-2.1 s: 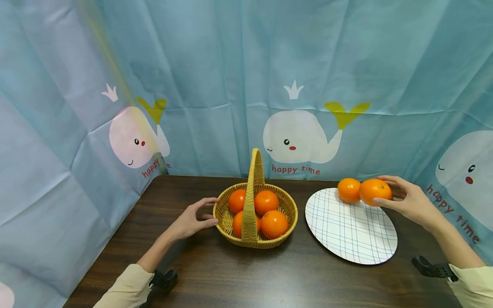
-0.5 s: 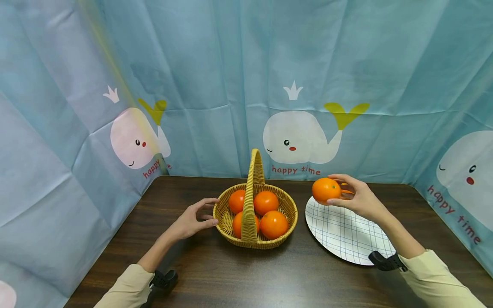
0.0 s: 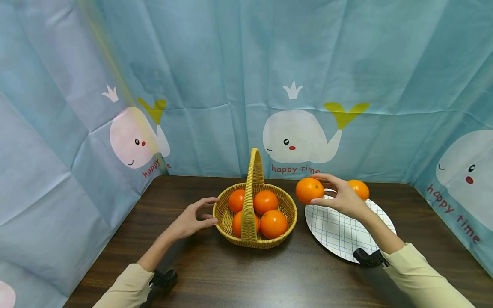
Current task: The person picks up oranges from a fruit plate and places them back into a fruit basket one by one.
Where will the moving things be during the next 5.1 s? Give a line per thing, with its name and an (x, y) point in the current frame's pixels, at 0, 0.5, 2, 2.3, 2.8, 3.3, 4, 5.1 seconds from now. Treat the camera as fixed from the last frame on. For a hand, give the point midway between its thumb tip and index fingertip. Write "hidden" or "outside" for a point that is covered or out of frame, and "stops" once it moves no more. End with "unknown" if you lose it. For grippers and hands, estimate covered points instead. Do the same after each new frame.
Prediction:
orange with a small stem mark: (309, 191) (294, 193) (262, 200) (257, 203) stops
right hand: (309, 190) (292, 193) (270, 196) (286, 197) (317, 200) (343, 201) (369, 200) (355, 188)

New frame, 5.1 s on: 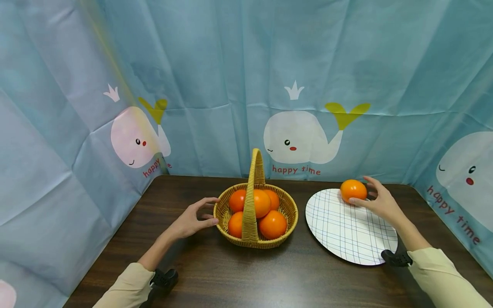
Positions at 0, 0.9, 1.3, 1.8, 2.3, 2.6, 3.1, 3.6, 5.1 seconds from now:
smooth glossy orange: (354, 192) (355, 192) (361, 193) (359, 194) (347, 194) (340, 193) (328, 191) (309, 190) (285, 201)
right hand: (355, 189) (355, 191) (362, 191) (361, 194) (349, 195) (342, 194) (330, 193) (310, 191) (293, 201)

